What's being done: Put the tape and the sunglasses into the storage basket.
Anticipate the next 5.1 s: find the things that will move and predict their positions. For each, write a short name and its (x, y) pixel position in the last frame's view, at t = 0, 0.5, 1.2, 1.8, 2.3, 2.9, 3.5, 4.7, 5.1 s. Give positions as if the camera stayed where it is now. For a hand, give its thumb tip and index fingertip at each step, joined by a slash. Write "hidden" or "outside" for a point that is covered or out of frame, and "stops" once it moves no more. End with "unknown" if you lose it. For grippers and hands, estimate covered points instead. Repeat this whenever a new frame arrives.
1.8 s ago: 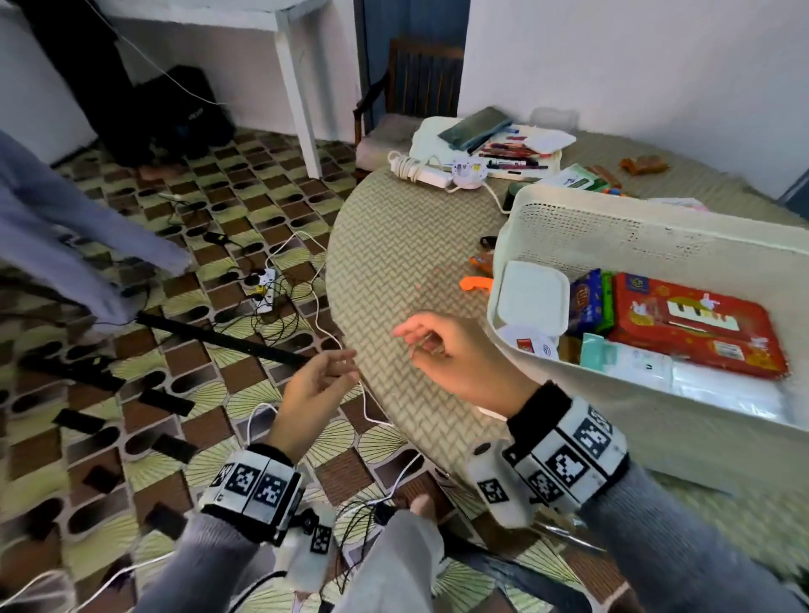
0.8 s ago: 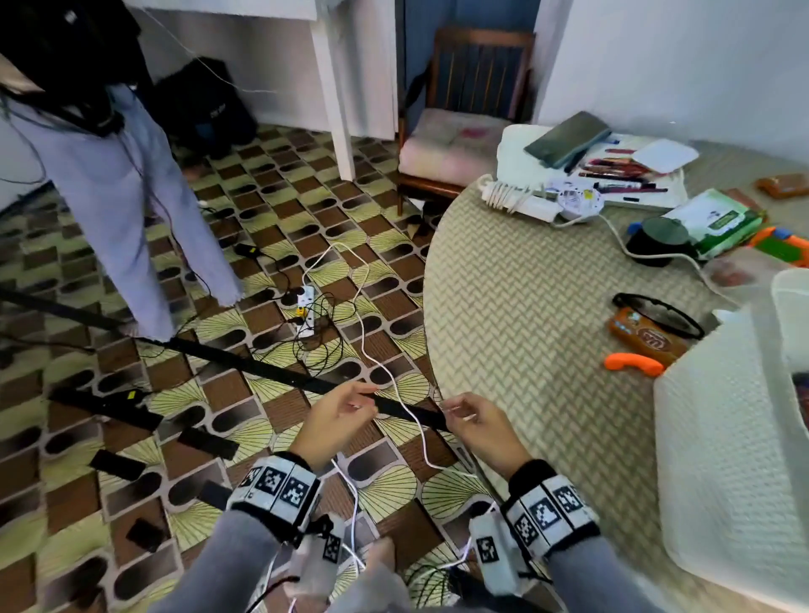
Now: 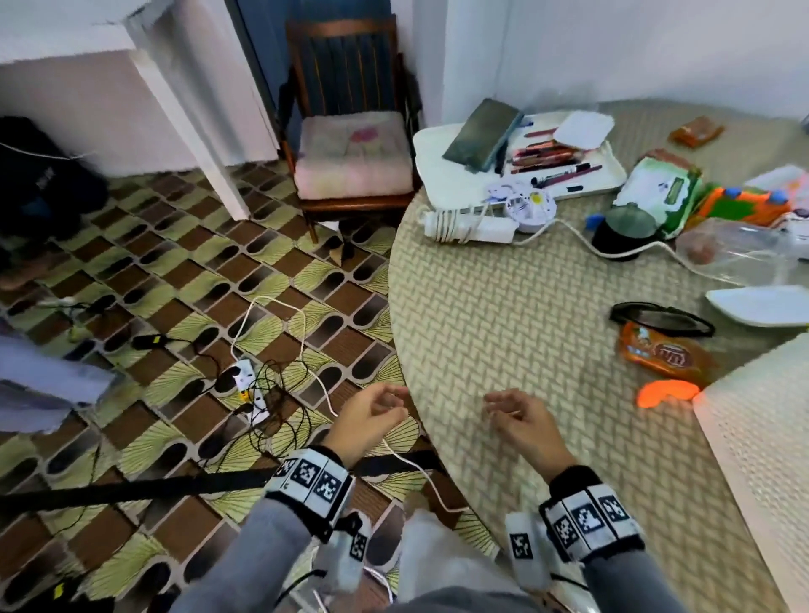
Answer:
black tape roll: (626, 233) (626, 233) (626, 233) (626, 233) (626, 233) (625, 233) (641, 221) (675, 531) outside
black sunglasses: (661, 320) (661, 320) (661, 320) (657, 310) (648, 298) (641, 309) (671, 314) outside outside
left hand: (406, 412)/(410, 392) (457, 334)/(468, 323) (502, 287)/(518, 282) (551, 267)/(570, 259) (594, 236)/(618, 218) (610, 248)/(640, 212) (628, 240)/(664, 206) (654, 564)/(745, 509) outside
right hand: (491, 414)/(483, 403) (518, 372)/(514, 364) (558, 335)/(563, 328) (627, 302)/(647, 321) (644, 307)/(655, 312) (628, 306)/(650, 322) (659, 317)/(681, 329) outside outside

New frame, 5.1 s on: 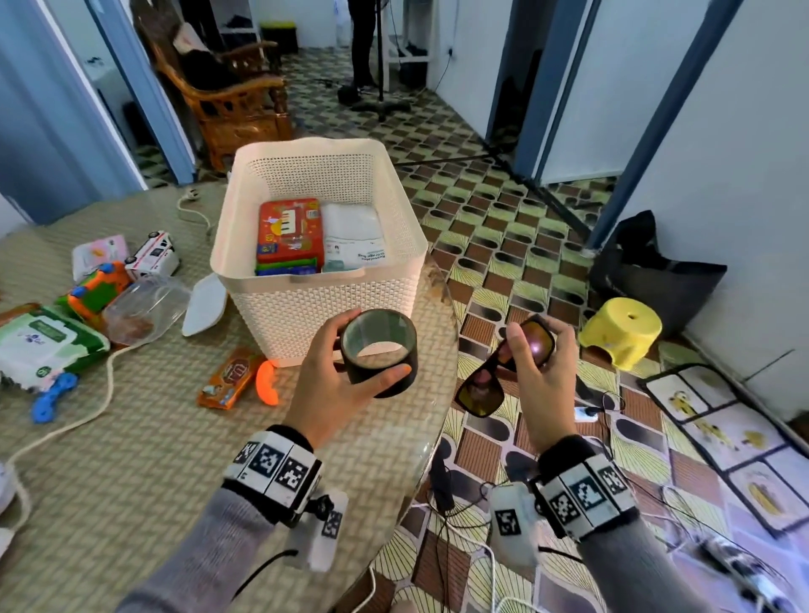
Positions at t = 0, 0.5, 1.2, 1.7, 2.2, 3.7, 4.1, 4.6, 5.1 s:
black tape roll: (379, 350) (380, 252) (322, 221) (324, 228) (315, 235) (371, 277) (374, 281) (375, 276) (369, 275)
black sunglasses: (506, 365) (488, 297) (410, 189) (376, 175) (347, 183) (358, 263) (357, 272) stops
left hand: (404, 368)/(361, 312) (400, 270)/(360, 221) (359, 223)/(304, 206) (360, 224)/(304, 205) (357, 223)/(297, 210) (390, 226)/(351, 251) (388, 229)/(355, 252) (378, 220)/(348, 243) (370, 199)/(343, 213)
right hand: (514, 328)/(529, 321) (499, 255)/(512, 253) (407, 159)/(415, 152) (356, 167)/(355, 147) (342, 196)/(320, 184) (351, 271)/(347, 277) (347, 283)/(337, 287) (336, 272)/(330, 284) (312, 227)/(310, 234)

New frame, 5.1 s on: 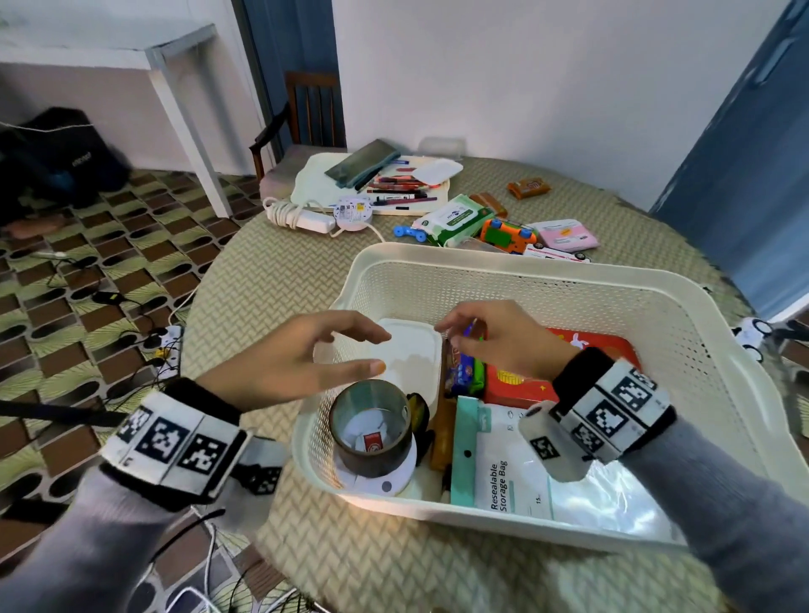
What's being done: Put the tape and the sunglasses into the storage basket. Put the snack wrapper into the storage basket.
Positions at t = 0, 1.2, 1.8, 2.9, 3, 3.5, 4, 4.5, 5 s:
left hand: (388, 372)/(391, 340) outside outside outside outside outside (806, 298)/(790, 290) (720, 246)/(713, 237) (684, 226)/(674, 221)
right hand: (453, 341)/(436, 335) outside outside outside outside outside outside (737, 237)/(731, 237) (688, 210)/(682, 213)

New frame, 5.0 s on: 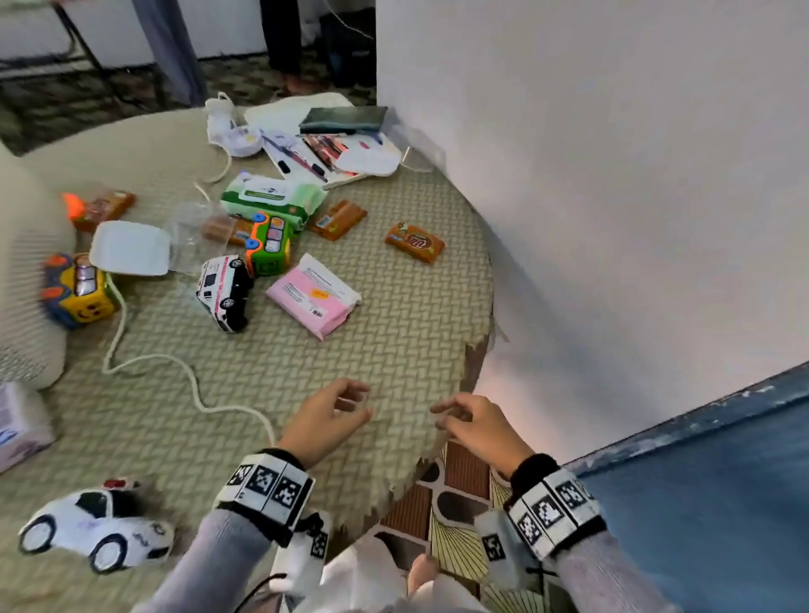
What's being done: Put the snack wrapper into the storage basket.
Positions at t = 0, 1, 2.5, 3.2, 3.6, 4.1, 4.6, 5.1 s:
orange snack wrapper: (338, 219) (338, 219) (353, 235) (353, 271) (326, 316) (280, 395) (219, 488) outside
orange snack wrapper: (415, 241) (415, 241) (401, 231) (403, 262) (389, 308) (363, 390) (340, 483) outside
left hand: (369, 410)/(370, 392) (350, 293)/(350, 281) (365, 242)/(342, 231) (366, 265)/(338, 259) (331, 306)/(310, 301) (284, 384)/(263, 374) (227, 474)/(205, 457) outside
right hand: (440, 417)/(431, 411) (400, 277)/(393, 278) (391, 222)/(399, 207) (392, 245)/(399, 235) (377, 287)/(387, 276) (350, 369)/(366, 354) (329, 459)/(347, 443) (162, 612)/(200, 567)

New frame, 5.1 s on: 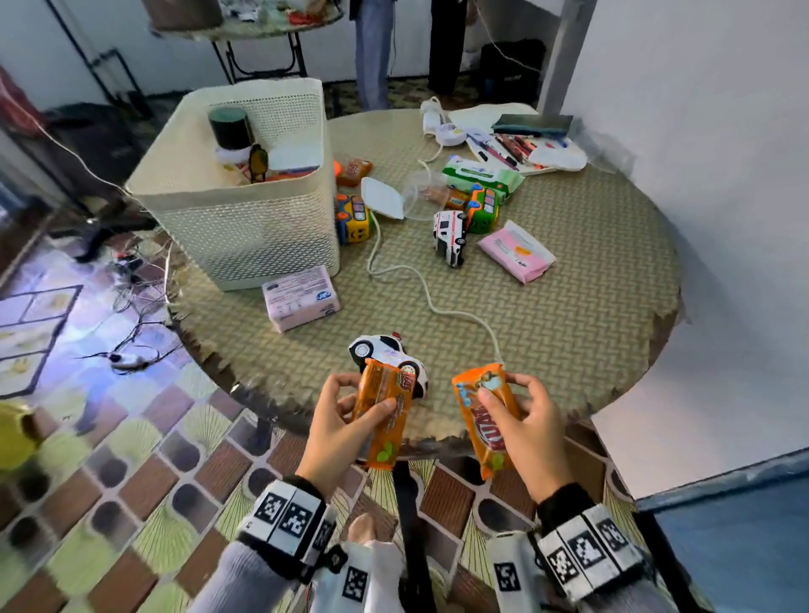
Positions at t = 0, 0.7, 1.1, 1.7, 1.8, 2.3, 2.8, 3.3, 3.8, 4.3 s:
orange snack wrapper: (382, 412) (182, 337) (136, 288) (119, 219) (117, 197) (137, 136) (166, 100) (200, 108) (220, 141) (232, 159)
orange snack wrapper: (488, 416) (275, 337) (218, 297) (214, 205) (210, 185) (210, 122) (213, 99) (238, 131) (243, 150) (232, 153)
left hand: (388, 404)/(365, 389) (170, 321)/(152, 311) (112, 267)/(99, 262) (98, 192)/(76, 188) (94, 167)/(73, 165) (117, 109)/(96, 105) (150, 78)/(137, 72) (191, 90)/(181, 80) (212, 131)/(232, 112) (220, 148)/(237, 150)
right hand: (479, 393)/(496, 378) (272, 314)/(292, 304) (216, 275)/(234, 265) (204, 178)/(221, 169) (199, 157)/(215, 147) (194, 99)/(207, 88) (203, 75)/(220, 70) (236, 117)/(250, 108) (244, 147)/(260, 126) (234, 151)/(248, 136)

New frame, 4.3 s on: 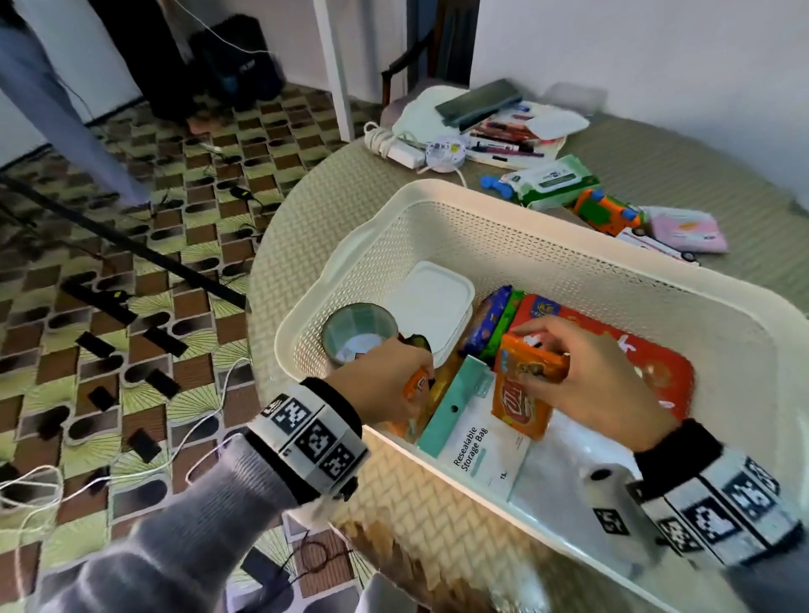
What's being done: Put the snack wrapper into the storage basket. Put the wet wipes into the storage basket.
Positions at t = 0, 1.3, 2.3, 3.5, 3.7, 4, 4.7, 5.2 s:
orange snack wrapper: (415, 389) (387, 410) (387, 410) hidden hidden hidden hidden hidden
orange snack wrapper: (526, 384) (411, 401) (409, 406) hidden hidden hidden hidden hidden
left hand: (425, 393)/(438, 369) (338, 283)/(346, 232) (336, 283)/(344, 236) (271, 341)/(270, 316) (254, 412)/(252, 380) (225, 493)/(223, 458) (118, 430)/(128, 398) (137, 337)/(148, 314)
right hand: (518, 377)/(513, 335) (434, 394)/(413, 390) (410, 417)/(407, 384) (360, 349)/(341, 334) (299, 433)/(275, 419) (275, 502)/(256, 491) (203, 414)/(209, 396) (217, 335)/(219, 323)

